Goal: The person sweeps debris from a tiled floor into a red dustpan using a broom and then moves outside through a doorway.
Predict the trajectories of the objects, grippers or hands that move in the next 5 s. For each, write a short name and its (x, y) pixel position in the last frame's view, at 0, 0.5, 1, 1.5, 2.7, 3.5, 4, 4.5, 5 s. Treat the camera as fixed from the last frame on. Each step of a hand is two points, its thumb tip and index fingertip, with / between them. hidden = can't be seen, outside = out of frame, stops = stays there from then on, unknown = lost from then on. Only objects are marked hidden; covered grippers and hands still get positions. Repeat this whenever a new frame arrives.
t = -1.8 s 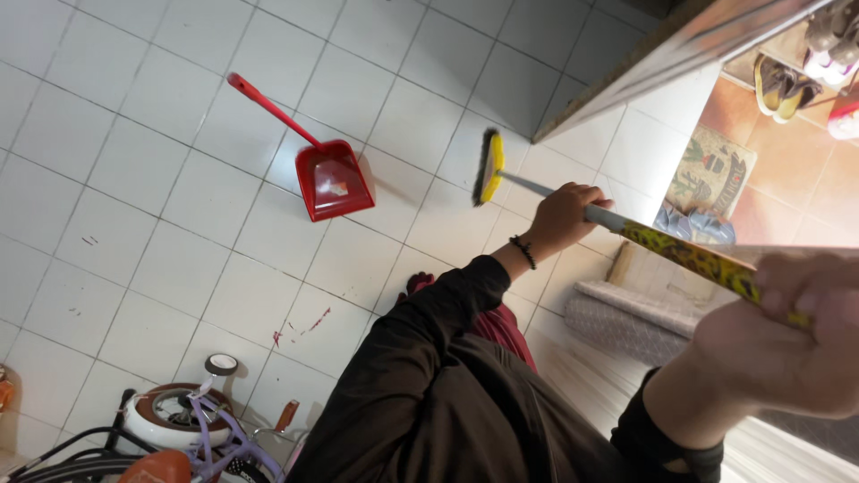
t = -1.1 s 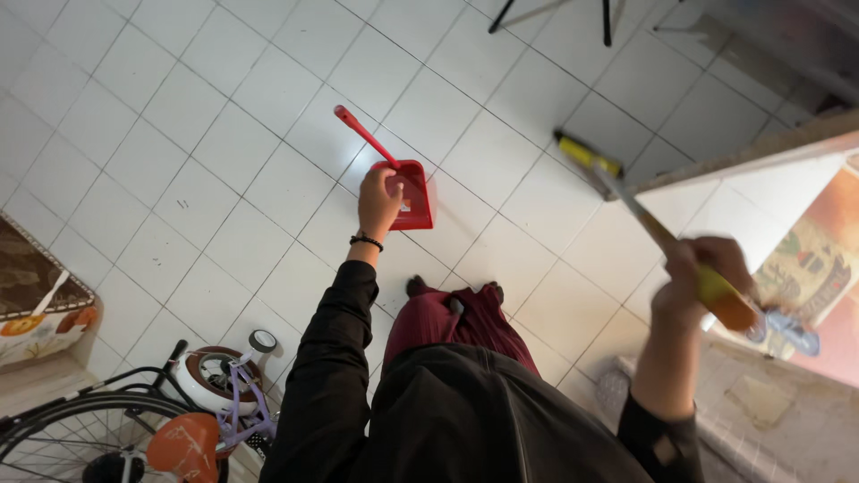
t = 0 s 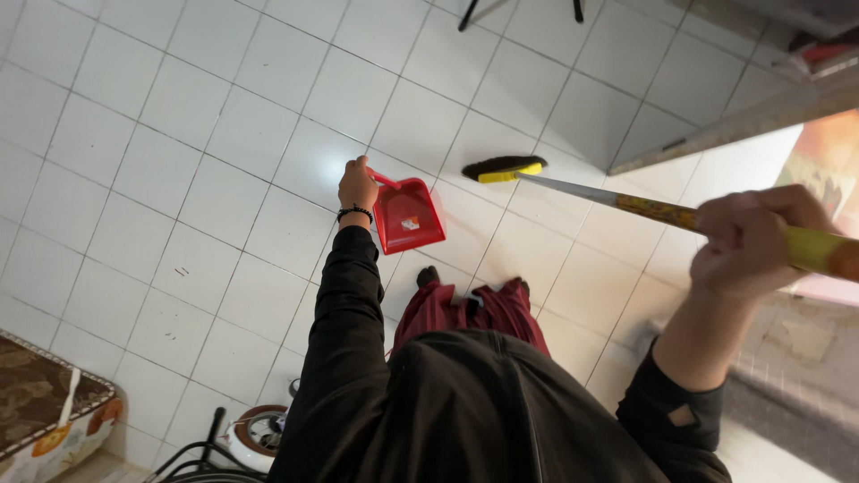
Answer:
red long-handled dustpan: (404, 211) (409, 213) (438, 227) (437, 262) (427, 263) (436, 269) (430, 279) (403, 267) (395, 260)
yellow broom with leopard-print handle: (617, 200) (684, 205) (665, 301) (678, 400) hidden (567, 417) (503, 425) (514, 409) (524, 393)
left hand: (367, 174)/(364, 159) (363, 176)/(359, 174) (360, 206)/(359, 209) (354, 240)/(351, 240) (381, 226)/(375, 230) (435, 243)/(420, 243) (430, 248)/(416, 246) (376, 232)/(365, 237) (372, 235)/(363, 229)
right hand: (755, 207)/(743, 231) (795, 278)/(783, 287) (761, 360)/(750, 384) outside unknown

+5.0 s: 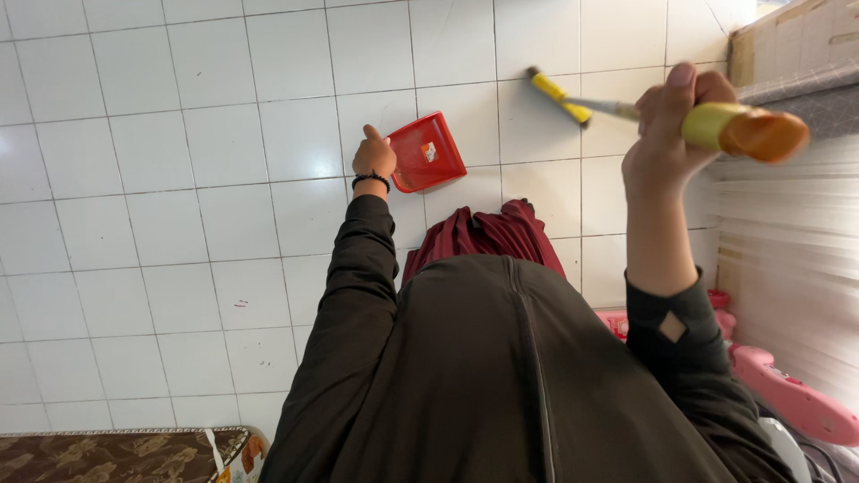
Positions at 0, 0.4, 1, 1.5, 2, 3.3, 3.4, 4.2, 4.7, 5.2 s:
red long-handled dustpan: (419, 154) (418, 149) (405, 109) (357, 45) (340, 56) (353, 68) (356, 70) (360, 76) (362, 67) (361, 59)
yellow broom with leopard-print handle: (625, 110) (598, 110) outside outside (520, 181) (489, 226) (496, 170) (412, 93) (532, 172) (428, 94)
left hand: (384, 139)/(372, 139) (383, 134)/(369, 127) (333, 99)/(323, 97) (298, 29)/(289, 22) (268, 10)/(258, 2) (338, 23)/(331, 10) (343, 32)/(337, 20) (355, 40)/(352, 24) (352, 50)/(348, 30) (350, 50)/(347, 32)
right hand: (687, 72)/(686, 112) (798, 51)/(757, 111) outside (555, 6)/(544, 40) (600, 269)/(572, 276) (517, 333)/(489, 330) (528, 218)/(510, 227) (443, 82)/(442, 102) (605, 201)/(571, 206) (442, 56)/(426, 80)

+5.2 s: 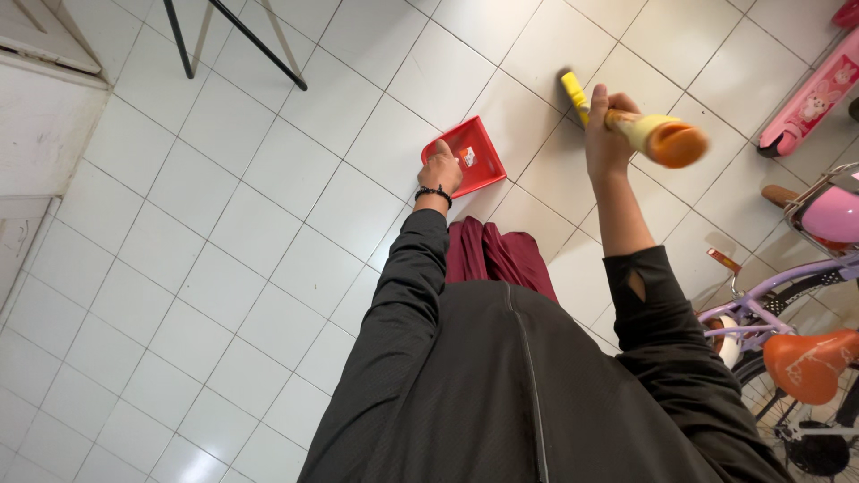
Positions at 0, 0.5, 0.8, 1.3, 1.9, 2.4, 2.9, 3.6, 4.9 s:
red long-handled dustpan: (467, 157) (465, 167) (457, 166) (430, 172) (428, 175) (396, 191) (393, 195) (383, 221) (325, 246)
yellow broom with leopard-print handle: (615, 119) (619, 119) (709, 120) (617, 107) (659, 130) (610, 88) (536, 167) (665, 156) (506, 196)
left hand: (455, 160)/(441, 151) (458, 156)/(440, 144) (436, 155)/(425, 150) (404, 169)/(393, 164) (397, 169)/(385, 162) (355, 196)/(345, 191) (361, 197)/(349, 190) (325, 233)/(317, 229) (278, 254)/(269, 251)
right hand: (600, 85)/(597, 114) (661, 68)/(647, 98) (830, 66)/(788, 103) (600, 75)/(600, 103) (718, 83)/(710, 112) (633, 44)/(640, 74) (519, 141)/(525, 164) (715, 110)/(709, 143) (550, 157)/(558, 188)

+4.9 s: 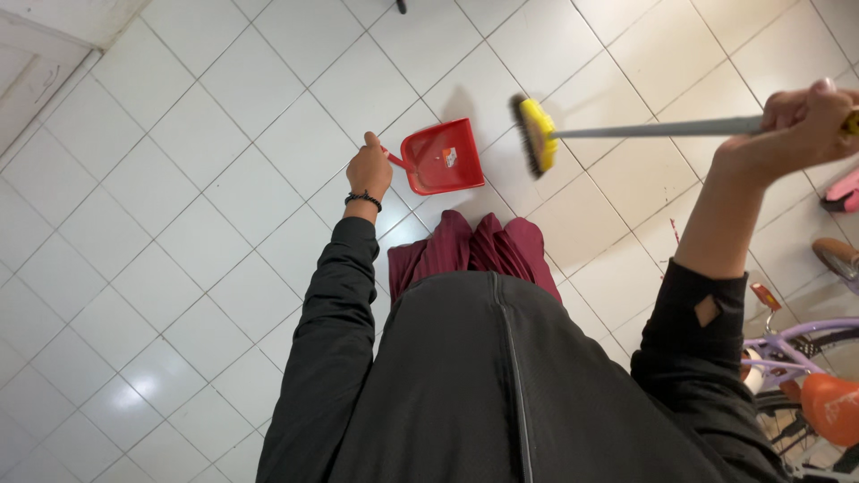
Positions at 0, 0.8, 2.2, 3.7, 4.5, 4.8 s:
red long-handled dustpan: (434, 158) (400, 167) (338, 235) (311, 346) (313, 284) (340, 244)
yellow broom with leopard-print handle: (725, 126) (537, 121) (451, 90) (322, 276) (491, 175) (475, 160)
left hand: (383, 152)/(374, 146) (368, 163)/(353, 155) (287, 286)/(278, 291) (276, 430)/(273, 438) (270, 324)/(261, 329) (291, 267)/(281, 268)
right hand: (816, 87)/(810, 123) (513, 99)/(527, 130) (464, 44)/(478, 67) (301, 281)/(316, 285) (519, 131)/(531, 159) (463, 147)/(467, 162)

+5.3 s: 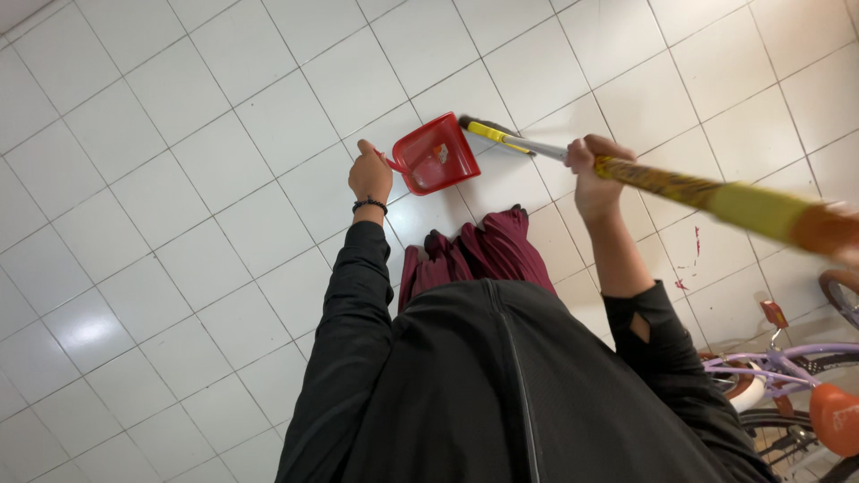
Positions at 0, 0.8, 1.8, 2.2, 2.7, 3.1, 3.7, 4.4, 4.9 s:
red long-handled dustpan: (428, 157) (406, 172) (384, 187) (360, 208) (356, 211) (349, 217) (338, 227) (348, 230) (347, 228)
yellow broom with leopard-print handle: (597, 165) (647, 133) (674, 133) (570, 126) (542, 156) (596, 100) (458, 175) (552, 125) (403, 202)
left hand: (381, 153)/(370, 152) (362, 170)/(352, 166) (326, 196)/(316, 193) (315, 219)/(306, 216) (315, 218)/(308, 214) (294, 238)/(287, 237) (292, 251)/(284, 253) (297, 253)/(296, 254) (302, 252)/(299, 251)
right hand: (584, 139)/(580, 160) (641, 99)/(638, 128) (764, 72)/(736, 111) (556, 96)/(558, 131) (530, 120)/(541, 163) (658, 27)/(644, 76) (427, 161)/(445, 180) (594, 55)/(598, 109) (373, 187)/(393, 200)

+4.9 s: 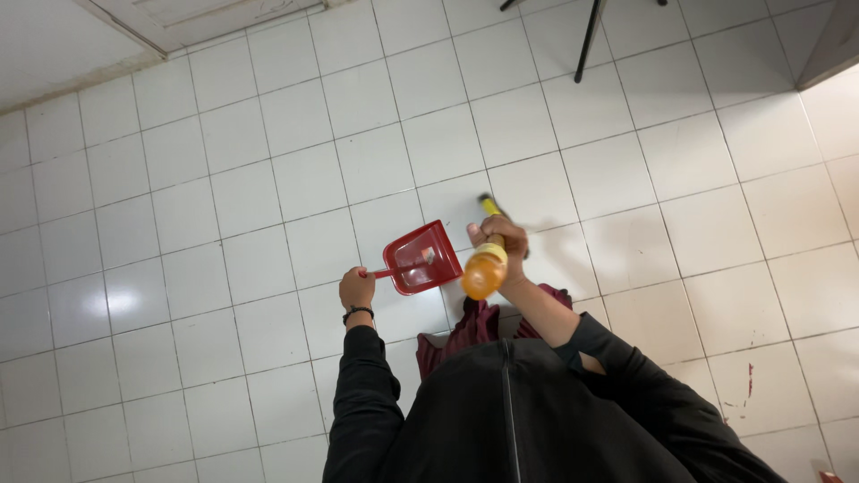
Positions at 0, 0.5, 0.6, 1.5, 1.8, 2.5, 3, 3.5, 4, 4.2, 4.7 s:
red long-handled dustpan: (413, 262) (430, 250) (447, 243) (765, 165) outside outside outside outside outside outside outside
yellow broom with leopard-print handle: (494, 244) (664, 221) (741, 231) outside outside outside outside outside outside outside outside
left hand: (368, 272)/(365, 270) (396, 248)/(396, 255) (410, 239)/(410, 242) (676, 149)/(672, 153) (785, 107)/(777, 114) outside outside outside outside outside outside
right hand: (471, 224)/(485, 240) (712, 182)/(707, 222) (820, 189)/(810, 243) outside outside outside outside outside outside outside outside

